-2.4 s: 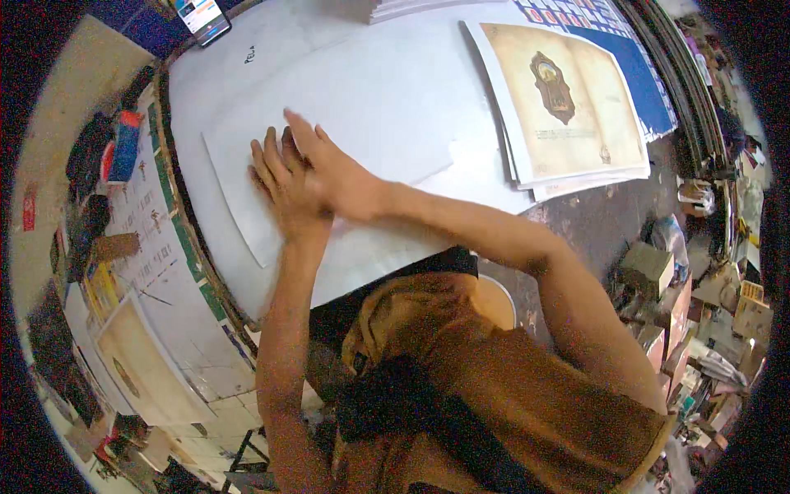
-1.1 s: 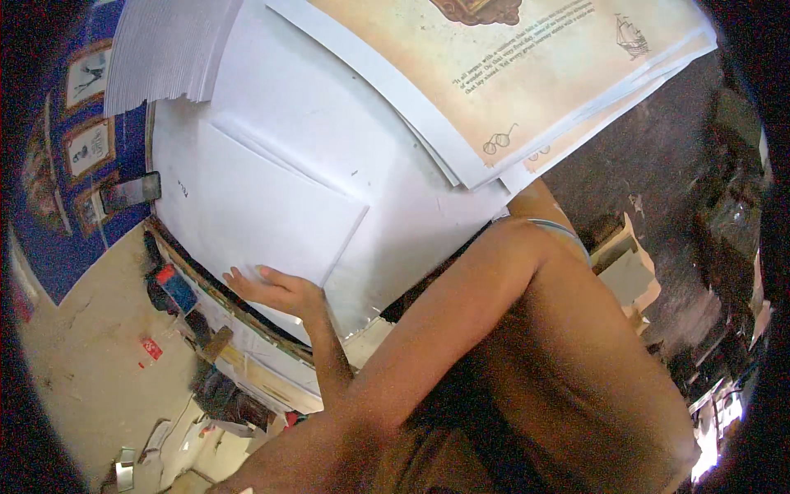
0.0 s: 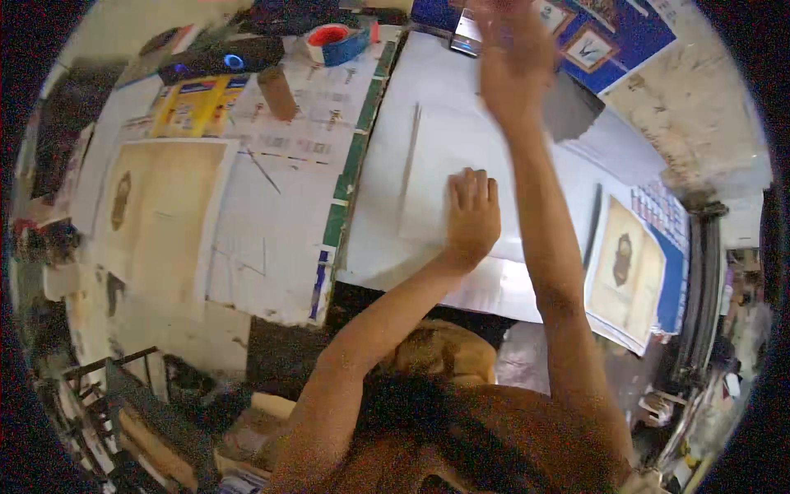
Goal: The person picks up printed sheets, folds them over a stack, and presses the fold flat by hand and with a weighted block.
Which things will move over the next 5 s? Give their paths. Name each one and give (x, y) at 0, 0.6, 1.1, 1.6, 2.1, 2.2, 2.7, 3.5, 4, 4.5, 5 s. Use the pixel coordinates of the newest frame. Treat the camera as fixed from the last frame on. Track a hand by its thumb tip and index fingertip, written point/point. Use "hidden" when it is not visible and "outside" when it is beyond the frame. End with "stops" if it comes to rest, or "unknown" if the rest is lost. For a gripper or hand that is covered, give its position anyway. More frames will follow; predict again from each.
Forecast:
creased printed sheets with white backs: (475, 185) (476, 181) (486, 183) (502, 186) (507, 174) (504, 184) (490, 216) (473, 205) (496, 210) (520, 217) (488, 220)
brown weighted block: (278, 94) (278, 94) (278, 94) (278, 94) (278, 94) (278, 94) (278, 94) (278, 94) (278, 94) (311, 80) (603, 248)
left hand: (497, 200)/(490, 175) (504, 243)/(507, 213) (492, 245)/(496, 223) (474, 234)/(487, 214) (478, 186)/(467, 174) (470, 213)/(468, 199) (455, 274)/(467, 255) (551, 279)/(544, 216) unknown
right hand: (431, 27)/outside (491, 142)/(495, 120) (508, 169)/(517, 130) (525, 248)/(531, 214) (541, 213)/(548, 211) (533, 236)/(537, 223) (497, 246)/(512, 212) (491, 235)/(506, 199) (368, 96)/(377, 44) (310, 90)/(302, 59) (599, 249)/(614, 237)

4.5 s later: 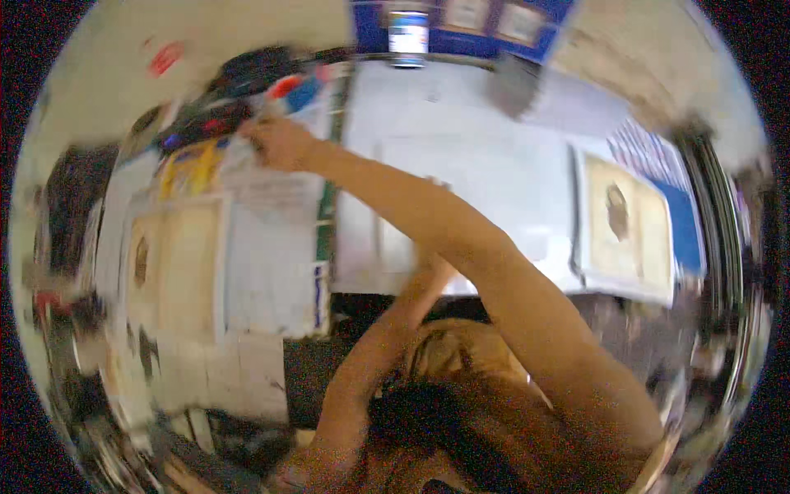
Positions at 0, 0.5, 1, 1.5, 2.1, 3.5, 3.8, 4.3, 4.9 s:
creased printed sheets with white backs: (475, 198) (451, 212) (450, 209) (453, 209) (467, 209) (467, 189) (462, 202) (457, 204) (454, 211)
brown weighted block: (257, 140) (571, 198) (556, 223) (519, 303) hidden (515, 264) (537, 258) (533, 248) (535, 275)
left hand: (471, 215)/(448, 182) (437, 213)/(420, 189) (427, 214)/(409, 188) (428, 215)/(411, 190) (461, 210)/(454, 183) (465, 207)/(452, 183) (459, 209)/(450, 183) (479, 215)/(469, 185) (428, 236)/(427, 162)
right hand: (260, 147)/(246, 125) (564, 199)/(576, 183) (550, 231)/(567, 210) (529, 300)/(531, 284) (514, 290)/(516, 272) (522, 262)/(524, 250) (538, 244)/(535, 242) (536, 234)/(522, 244) (552, 316)/(541, 302)

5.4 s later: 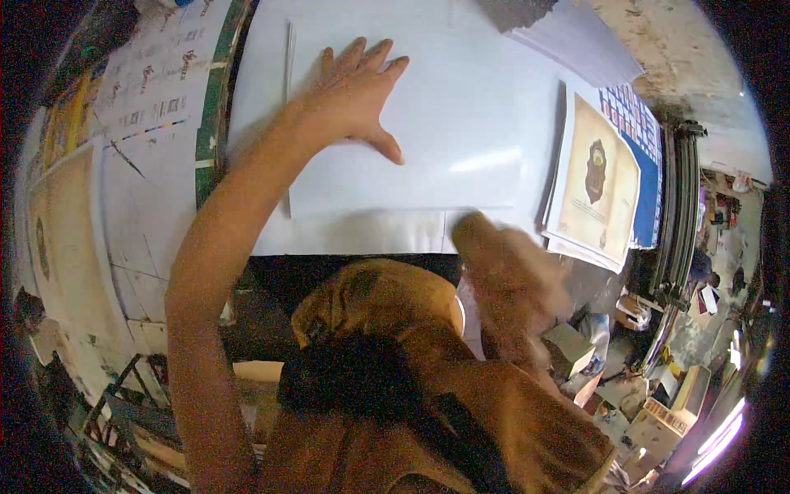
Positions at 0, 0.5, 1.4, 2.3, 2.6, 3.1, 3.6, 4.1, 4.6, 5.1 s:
creased printed sheets with white backs: hidden hidden (391, 141) (400, 129) (401, 126) (405, 117) (419, 121) (476, 129) (470, 125) (570, 136)
brown weighted block: (481, 245) (502, 267) (429, 220) (345, 188) (334, 178) (364, 190) (460, 192) (448, 194) (565, 220) (465, 211)
right hand: (456, 222)/(465, 224) (454, 215)/(451, 207) (397, 217)/(413, 212) (296, 205)/(299, 202) (267, 208)/(284, 199) (316, 207)/(313, 198) (503, 172)/(472, 173) (463, 216)/(453, 208) (587, 221)/(555, 202) (544, 227)/(489, 212)

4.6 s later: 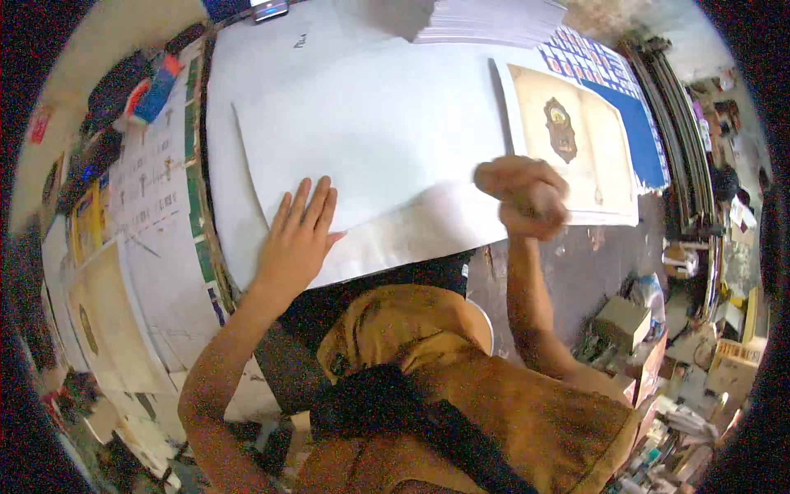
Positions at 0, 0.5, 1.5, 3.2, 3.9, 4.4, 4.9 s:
creased printed sheets with white backs: (352, 142) (338, 120) (338, 120) (429, 216) (509, 23) (596, 141) (578, 152)
brown weighted block: (512, 185) (413, 212) (139, 284) stops
left hand: (339, 233)/(330, 184) (391, 261)/(370, 191) (250, 102)/(211, 61) (304, 182)/(299, 159) (102, 143)/(78, 128) (545, 83)/(521, 85) (513, 126)/(509, 130)
right hand: (536, 176)/(501, 172) (453, 200)/(414, 206) (422, 211)/(398, 203) (397, 352)/(478, 262) (581, 188)/(543, 177) (668, 144)/(662, 154) (626, 150)/(644, 157)

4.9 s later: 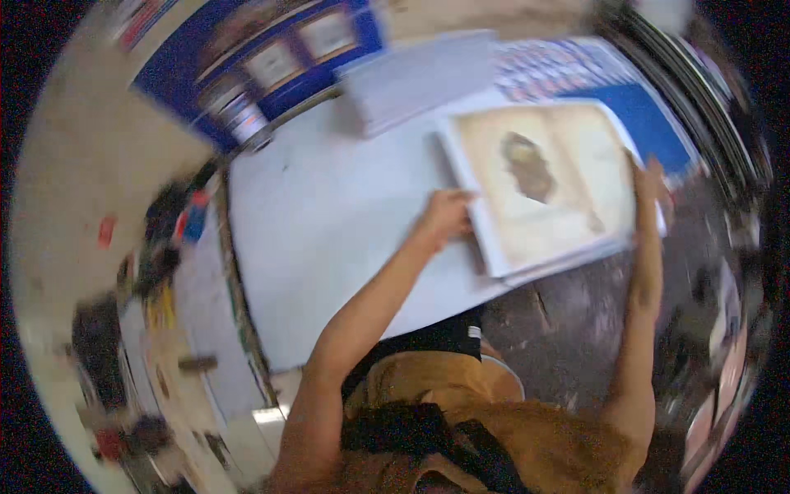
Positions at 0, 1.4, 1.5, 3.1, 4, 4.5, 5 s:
creased printed sheets with white backs: (549, 183) (481, 203) (481, 203) (527, 181) (303, 355) (292, 331) (319, 305)
flat printed sheets with keyhole design: (185, 383) (185, 383) (185, 383) (344, 320) (287, 265) (215, 261) (327, 272)
left hand: (458, 194)/(461, 197) (152, 333)/(131, 336) (179, 415)/(168, 431) (256, 404)/(245, 390) (189, 346)/(206, 333) (160, 396)/(143, 388) (196, 352)/(179, 345)
right hand: (613, 148)/(635, 144) (438, 266)/(448, 231) (417, 275)/(419, 252) (488, 234)/(505, 224) (411, 276)/(426, 229) (457, 190)/(451, 177) (476, 210)/(491, 175)

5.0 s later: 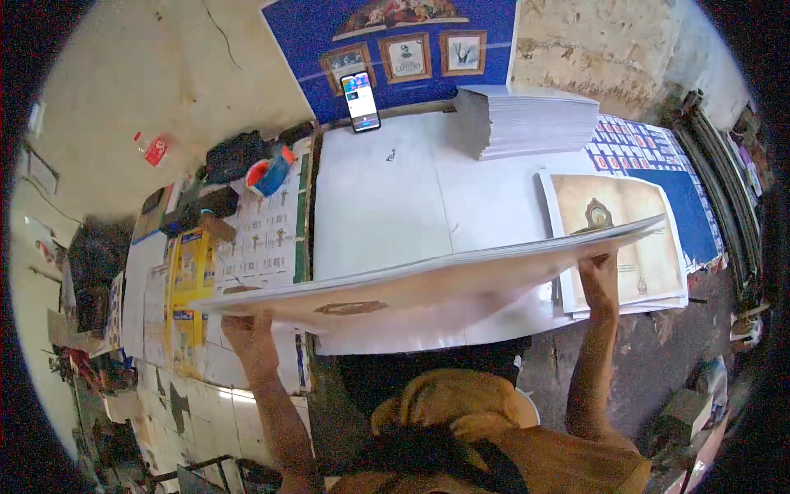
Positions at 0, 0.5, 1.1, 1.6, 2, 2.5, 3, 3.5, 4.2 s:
creased printed sheets with white backs: (426, 290) (428, 298) (426, 242) (416, 275) (433, 275) (419, 277) (432, 276) (427, 287) (426, 284)
flat printed sheets with keyhole design: (426, 266) (428, 287) (427, 241) (416, 275) (433, 275) (419, 277) (432, 276) (427, 287) (426, 284)
left hand: (262, 299)/(240, 285) (278, 309)/(262, 296) (375, 383)/(368, 366) (400, 393)/(401, 376) (367, 429)/(358, 415) (383, 462)/(377, 443) (417, 426)/(406, 412) (371, 412)/(354, 384) (375, 399)/(360, 374)
right hand: (576, 248)/(590, 224) (571, 256)/(574, 244) (439, 98)/(454, 72) (424, 194)/(429, 163) (531, 386)/(531, 369) (515, 361)/(509, 345) (514, 378)/(524, 340) (513, 386)/(522, 350) (517, 378)/(527, 340)

